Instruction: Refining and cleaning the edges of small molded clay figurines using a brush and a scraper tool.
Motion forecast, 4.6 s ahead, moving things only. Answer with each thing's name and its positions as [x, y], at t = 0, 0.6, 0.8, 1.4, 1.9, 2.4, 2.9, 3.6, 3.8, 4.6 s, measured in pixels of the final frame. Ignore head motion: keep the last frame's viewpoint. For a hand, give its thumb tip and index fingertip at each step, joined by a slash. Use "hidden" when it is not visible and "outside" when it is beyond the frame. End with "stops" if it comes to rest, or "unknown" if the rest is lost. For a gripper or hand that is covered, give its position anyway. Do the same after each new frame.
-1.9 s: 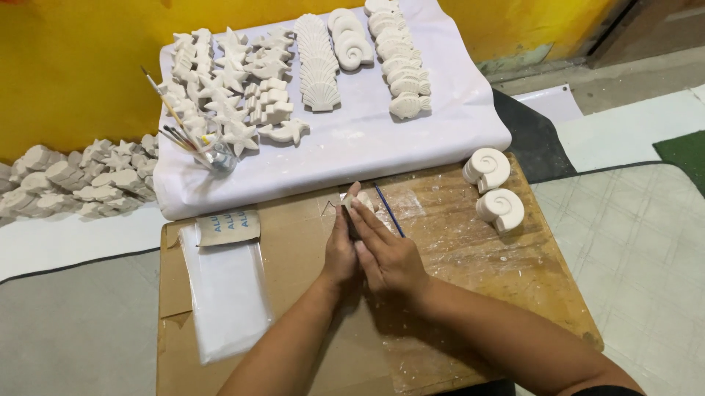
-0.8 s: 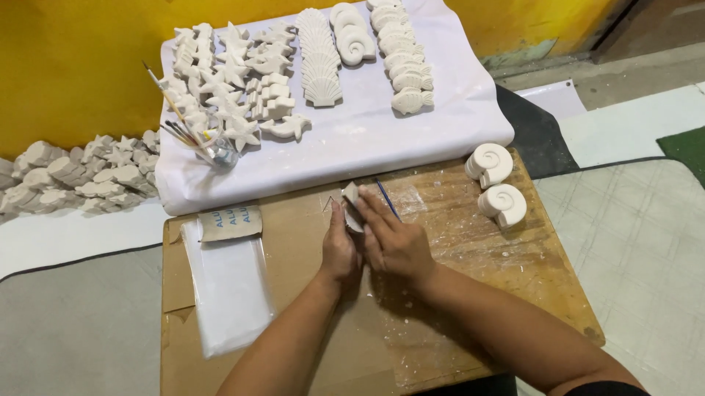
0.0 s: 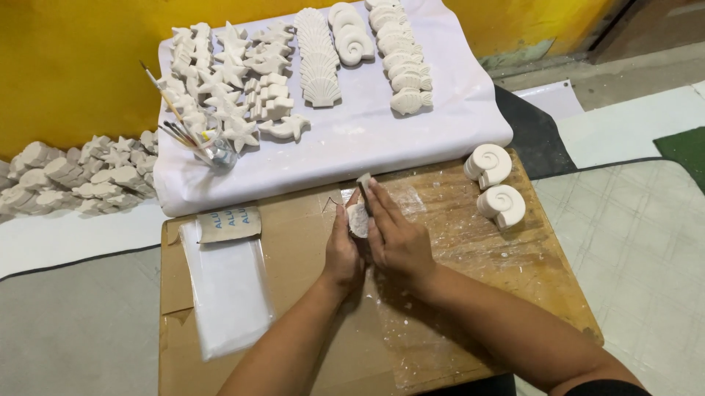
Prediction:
small folded sandpaper piece: [365, 188] [370, 186] [360, 200] [352, 217] [367, 193] [351, 218] [364, 190] [357, 189] [342, 215] [359, 188]
left hand: [342, 211]/[369, 189] [345, 211]/[368, 186] [342, 213]/[362, 190] [336, 210]/[357, 184] [342, 213]/[363, 186] [337, 213]/[355, 187] [344, 213]/[365, 187] [332, 209]/[357, 186] stops
right hand: [374, 222]/[364, 193] [377, 217]/[367, 189] [373, 232]/[361, 204] [364, 244]/[353, 215] [376, 220]/[366, 195] [361, 244]/[350, 215] [374, 221]/[363, 194] [371, 220]/[357, 194] [359, 248]/[342, 220] [372, 222]/[359, 194]

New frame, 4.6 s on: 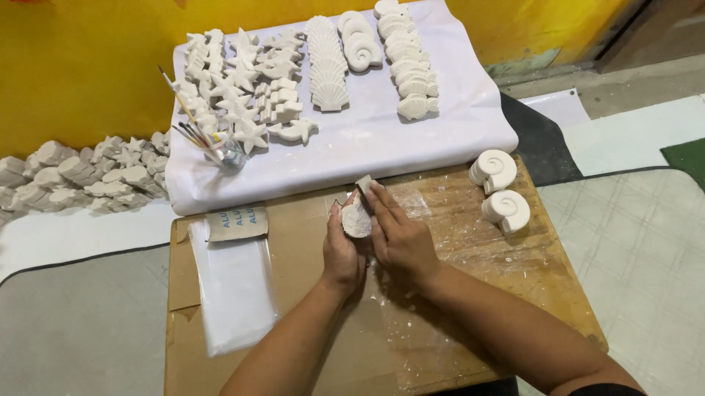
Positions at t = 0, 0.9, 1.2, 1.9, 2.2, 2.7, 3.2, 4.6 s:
small folded sandpaper piece: [365, 188] [343, 217] [343, 216] [348, 215] [355, 201] [345, 211] [361, 191] [365, 189]
right hand: [377, 222]/[364, 194] [357, 251]/[341, 224] [361, 248]/[346, 219] [361, 245]/[348, 218] [366, 236]/[352, 208] [363, 239]/[348, 213] [373, 226]/[362, 201] [377, 225]/[365, 197]

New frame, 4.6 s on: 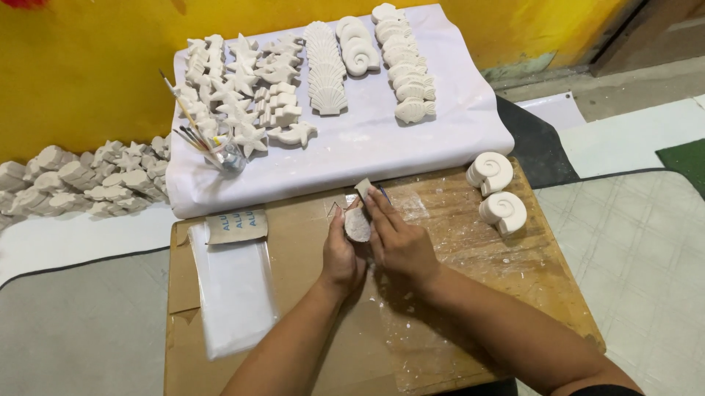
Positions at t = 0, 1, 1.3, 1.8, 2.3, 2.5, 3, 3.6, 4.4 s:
white spiral shell figurine: [358, 222] [355, 222] [356, 222] [363, 211] [354, 223] [364, 210] [357, 224] [367, 209] [361, 225]
small folded sandpaper piece: [365, 191] [361, 190] [362, 190] [347, 219] [351, 199] [345, 216] [351, 197] [342, 215] [354, 205]
right hand: [376, 227]/[365, 199] [375, 225]/[363, 198] [376, 226]/[363, 197] [362, 253]/[350, 223] [367, 231]/[354, 206] [357, 249]/[344, 222] [367, 231]/[355, 206] [363, 247]/[346, 222] [378, 234]/[359, 213]

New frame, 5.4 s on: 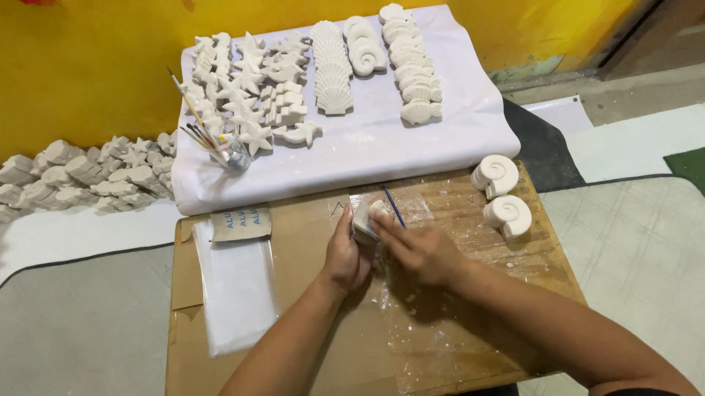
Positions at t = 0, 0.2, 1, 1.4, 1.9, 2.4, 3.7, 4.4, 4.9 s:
small folded sandpaper piece: [363, 219] [367, 212] [350, 224] [363, 197] [353, 216] [353, 227] [360, 221] [355, 230] [355, 227]
right hand: [393, 246]/[370, 224] [391, 237]/[373, 214] [375, 255]/[357, 231] [386, 226]/[371, 202] [379, 243]/[360, 220] [379, 255]/[361, 233] [384, 254]/[365, 230] [379, 257]/[363, 236] [379, 258]/[361, 233]

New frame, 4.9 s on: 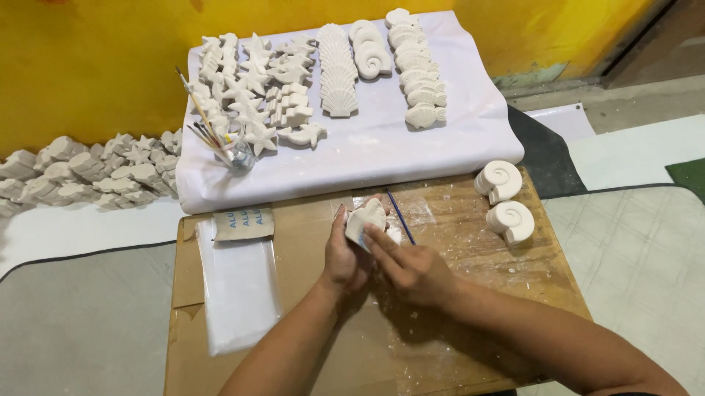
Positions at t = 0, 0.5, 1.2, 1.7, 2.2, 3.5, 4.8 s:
small folded sandpaper piece: [358, 231] [373, 212] [359, 218] [351, 237] [357, 211] [401, 196] [412, 204]
left hand: [342, 215]/[380, 207] [343, 209]/[374, 195] [347, 220]/[378, 215] [343, 210]/[380, 209] [354, 221]/[383, 218] [335, 204]/[364, 191] [357, 211]/[359, 198]
right hand: [381, 262]/[364, 237] [393, 243]/[379, 217] [376, 252]/[364, 225] [372, 269]/[356, 243] [374, 244]/[362, 217] [414, 198]/[408, 211] [400, 209]/[405, 218]

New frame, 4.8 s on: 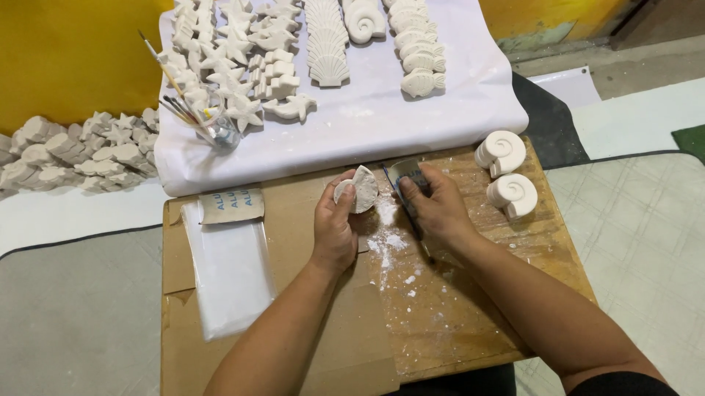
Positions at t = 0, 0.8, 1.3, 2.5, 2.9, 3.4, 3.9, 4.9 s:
small folded sandpaper piece: [408, 179] [409, 186] [402, 187] [399, 189] [400, 190] [398, 187] [416, 171] [393, 201]
left hand: [349, 188]/[351, 174] [368, 193]/[358, 167] [370, 198]/[362, 173] [372, 198]/[366, 174] [369, 196]/[364, 174] [373, 199]/[368, 175] [385, 216]/[355, 168] [388, 220]/[370, 181]
right hand: [395, 185]/[400, 195] [394, 179]/[402, 201] [384, 185]/[400, 205] [380, 190]/[401, 206] [384, 195]/[402, 207] [380, 195]/[400, 202] [410, 166]/[414, 184] [379, 205]/[399, 203]

